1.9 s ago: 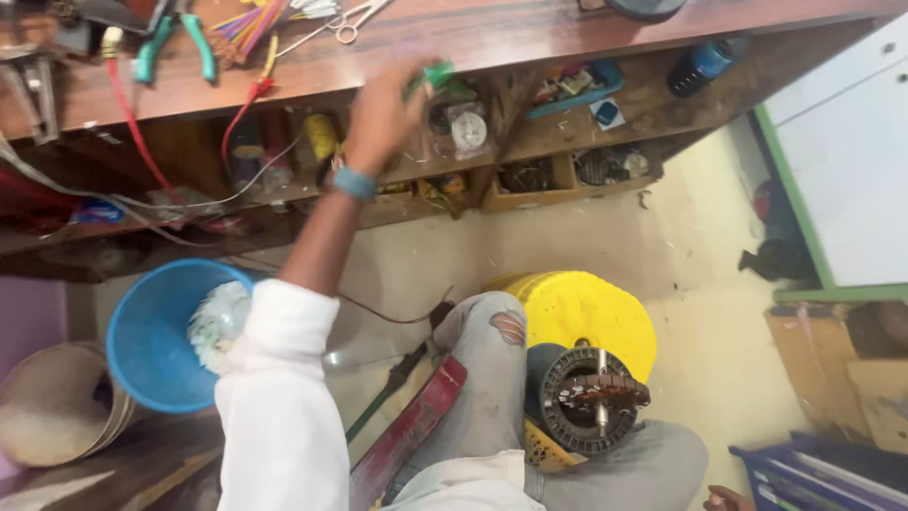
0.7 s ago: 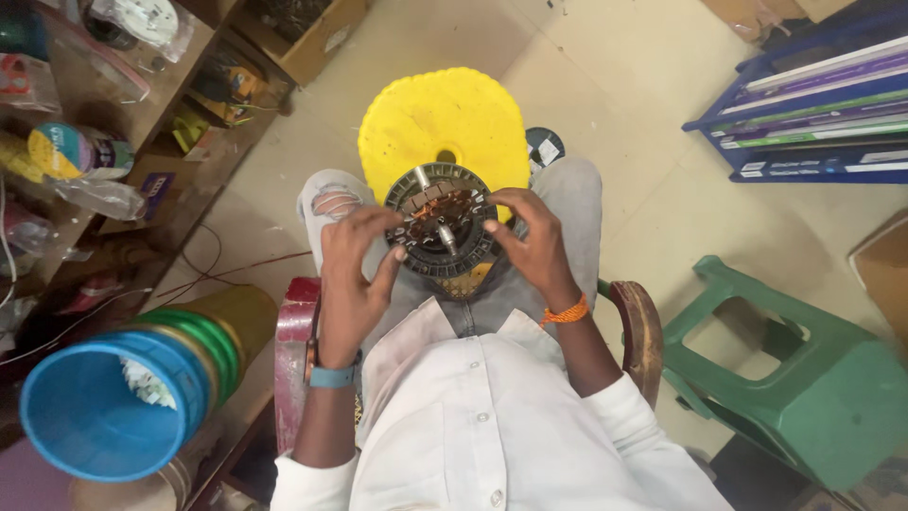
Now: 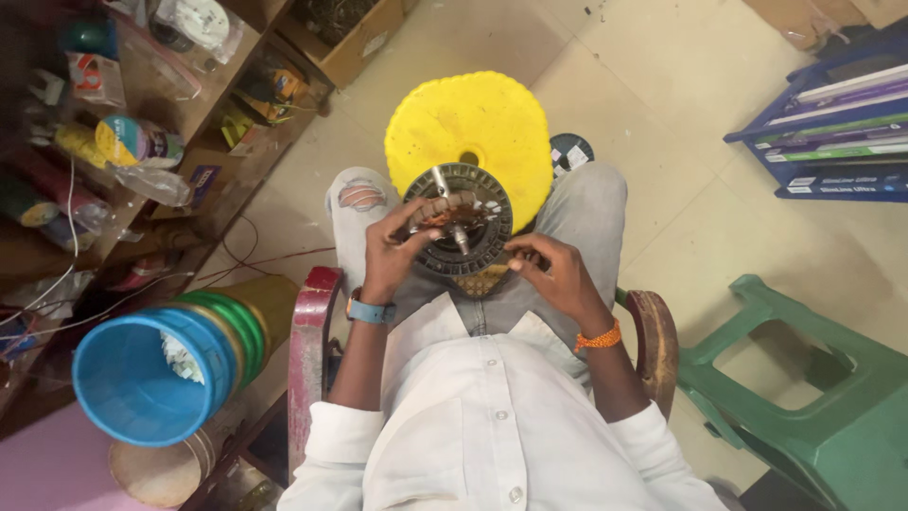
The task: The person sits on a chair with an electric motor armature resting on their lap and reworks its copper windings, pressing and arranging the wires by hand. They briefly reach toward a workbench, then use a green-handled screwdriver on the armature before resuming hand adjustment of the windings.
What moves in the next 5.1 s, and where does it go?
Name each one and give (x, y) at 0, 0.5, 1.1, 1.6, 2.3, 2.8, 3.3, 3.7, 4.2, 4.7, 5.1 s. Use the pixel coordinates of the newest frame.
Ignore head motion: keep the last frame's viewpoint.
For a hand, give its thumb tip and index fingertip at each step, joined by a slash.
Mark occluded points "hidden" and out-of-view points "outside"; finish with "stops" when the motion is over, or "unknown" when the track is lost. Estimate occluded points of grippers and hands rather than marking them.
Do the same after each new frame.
left hand: (438, 232)/(426, 197) (425, 230)/(396, 192) (392, 252)/(412, 236) (467, 233)/(481, 203) (473, 209)/(463, 211) (472, 210)/(459, 209) (471, 206)/(453, 191) (467, 210)/(446, 157) (470, 212)/(469, 176) (484, 221)/(479, 213) (485, 227)/(475, 219)
right hand: (510, 260)/(511, 244) (491, 224)/(504, 209) (488, 206)/(492, 202) (498, 223)/(498, 223) (471, 168)/(480, 162) (456, 161)/(465, 157) (461, 164)/(469, 162) (490, 174)/(496, 173) (494, 208)/(497, 204) (504, 243)/(505, 235) (490, 231)/(490, 223)

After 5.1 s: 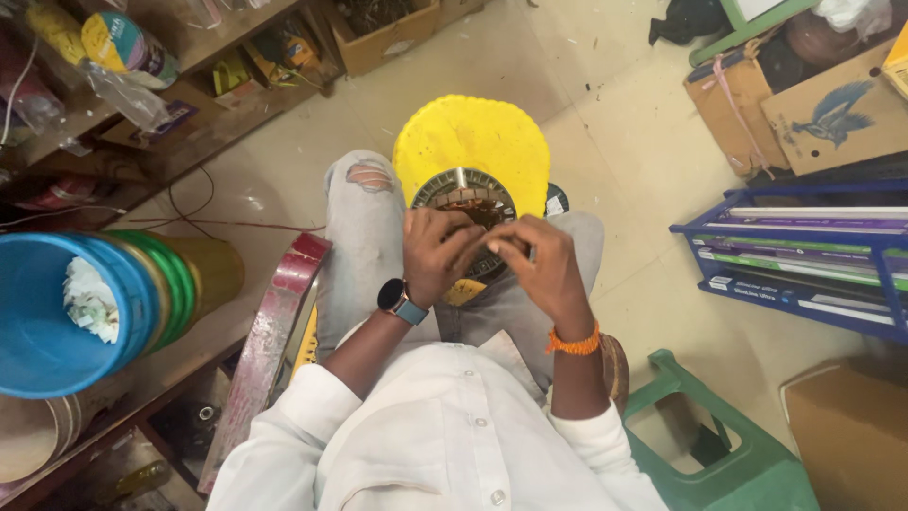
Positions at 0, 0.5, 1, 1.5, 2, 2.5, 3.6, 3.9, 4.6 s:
left hand: (484, 239)/(479, 228) (479, 214)/(472, 211) (474, 241)/(480, 228) (490, 212)/(484, 175) (480, 215)/(480, 182) (478, 217)/(481, 182) (480, 215)/(478, 196) (484, 217)/(483, 157) (482, 217)/(487, 183)
right hand: (492, 242)/(493, 235) (481, 177)/(482, 176) (472, 179)/(472, 179) (485, 177)/(487, 173) (504, 199)/(508, 197) (492, 230)/(495, 225) (474, 177)/(474, 174) (498, 185)/(500, 183) (508, 207)/(509, 206)

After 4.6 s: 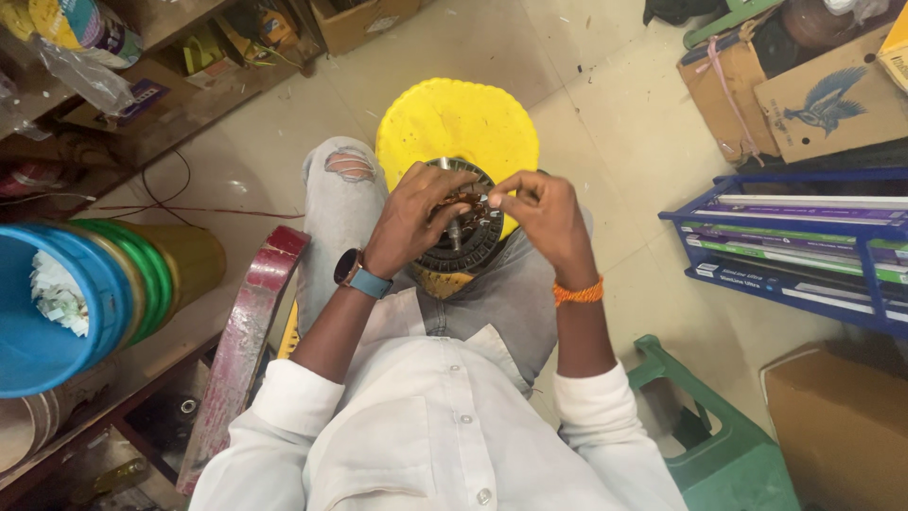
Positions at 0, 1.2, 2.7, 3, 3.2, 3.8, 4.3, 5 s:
left hand: (468, 211)/(473, 176) (469, 208)/(460, 205) (467, 226)/(483, 202) (476, 227)/(474, 221) (477, 236)/(479, 220) (470, 204)/(458, 207) (470, 208)/(464, 152) (465, 209)/(477, 173)
right hand: (495, 199)/(497, 199) (470, 174)/(472, 171) (484, 234)/(488, 229) (491, 249)/(496, 240) (486, 249)/(492, 243) (471, 165)/(475, 164) (475, 166)/(477, 166) (500, 177)/(505, 182)

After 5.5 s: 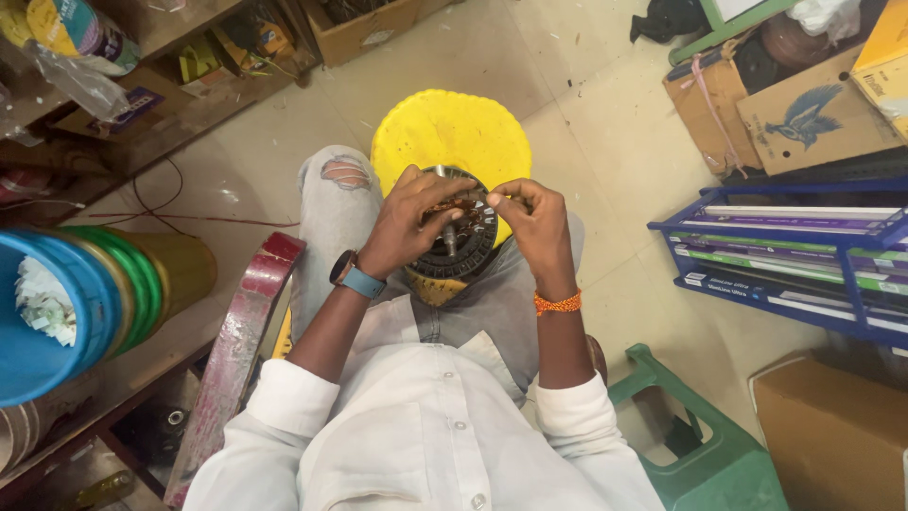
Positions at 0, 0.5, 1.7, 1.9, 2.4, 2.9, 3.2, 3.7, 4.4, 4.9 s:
left hand: (459, 216)/(471, 182) (459, 215)/(472, 181) (458, 213)/(450, 211) (463, 214)/(453, 213) (461, 215)/(461, 180) (458, 217)/(460, 160) (461, 222)/(477, 191) (468, 240)/(472, 229) (470, 237)/(464, 223) (467, 224)/(465, 211)
right hand: (490, 200)/(493, 204) (481, 219)/(486, 221) (463, 171)/(468, 171) (455, 173)/(455, 172) (474, 172)/(472, 171) (492, 202)/(492, 201) (477, 225)/(481, 218) (483, 261)/(487, 256) (467, 265)/(473, 262) (489, 195)/(494, 195)

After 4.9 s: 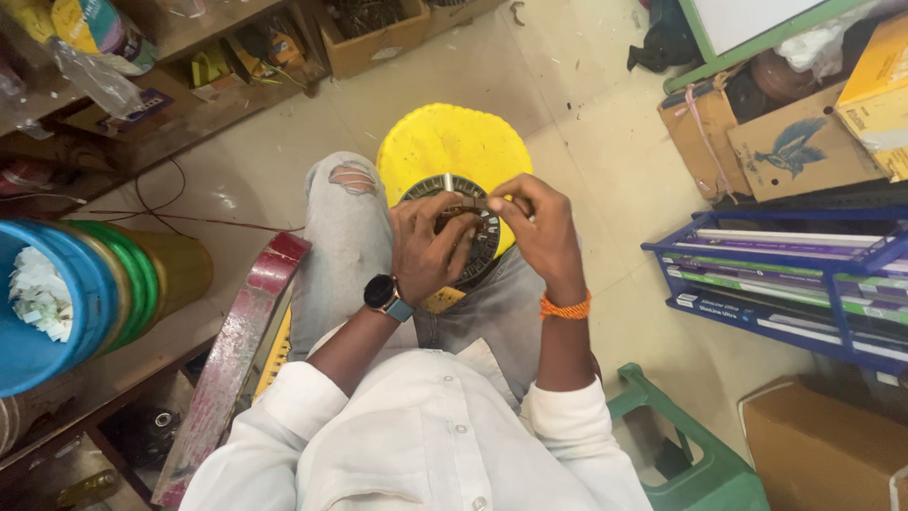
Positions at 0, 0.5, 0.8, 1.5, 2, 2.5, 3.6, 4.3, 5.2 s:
left hand: (471, 231)/(470, 218) (471, 225)/(475, 193) (469, 223)/(473, 194) (463, 233)/(481, 200) (462, 229)/(453, 232) (463, 221)/(456, 217) (469, 225)/(478, 193) (465, 226)/(458, 220) (462, 221)/(455, 206)
right hand: (493, 203)/(498, 204) (533, 233)/(530, 234) (495, 245)/(488, 232) (477, 245)/(479, 240) (492, 253)/(493, 247) (461, 169)/(463, 172) (480, 231)/(486, 228) (484, 204)/(491, 204) (460, 183)/(461, 188)

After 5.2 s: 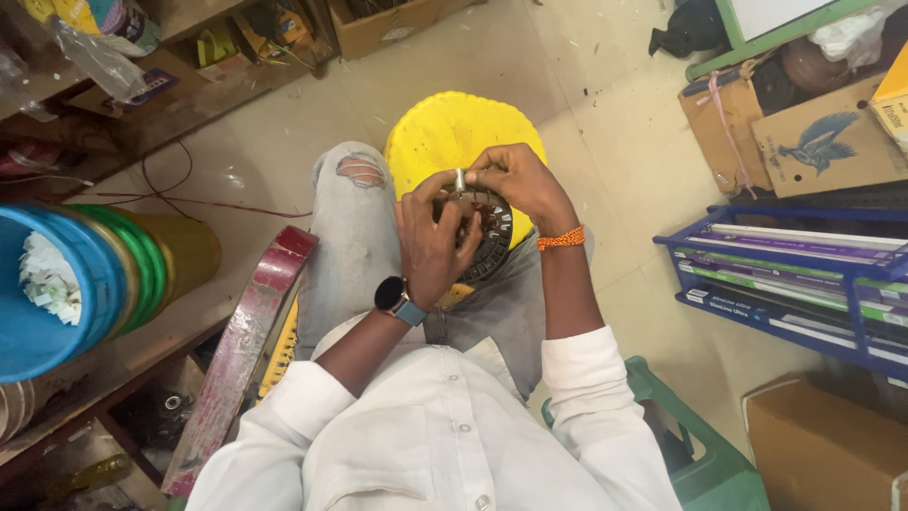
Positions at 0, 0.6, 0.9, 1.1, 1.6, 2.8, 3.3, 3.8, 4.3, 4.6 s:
left hand: (475, 219)/(468, 205) (471, 217)/(470, 147) (472, 219)/(481, 147) (473, 219)/(484, 149) (470, 222)/(500, 191) (479, 219)/(476, 183) (475, 223)/(480, 166) (477, 241)/(489, 218) (475, 224)/(467, 224) (476, 219)/(465, 219)
right hand: (473, 177)/(473, 182) (499, 193)/(498, 196) (511, 205)/(512, 205) (507, 208)/(512, 205) (485, 243)/(490, 241) (480, 181)/(481, 181) (503, 204)/(507, 202) (484, 253)/(491, 249) (500, 190)/(507, 193) (471, 173)/(473, 172)

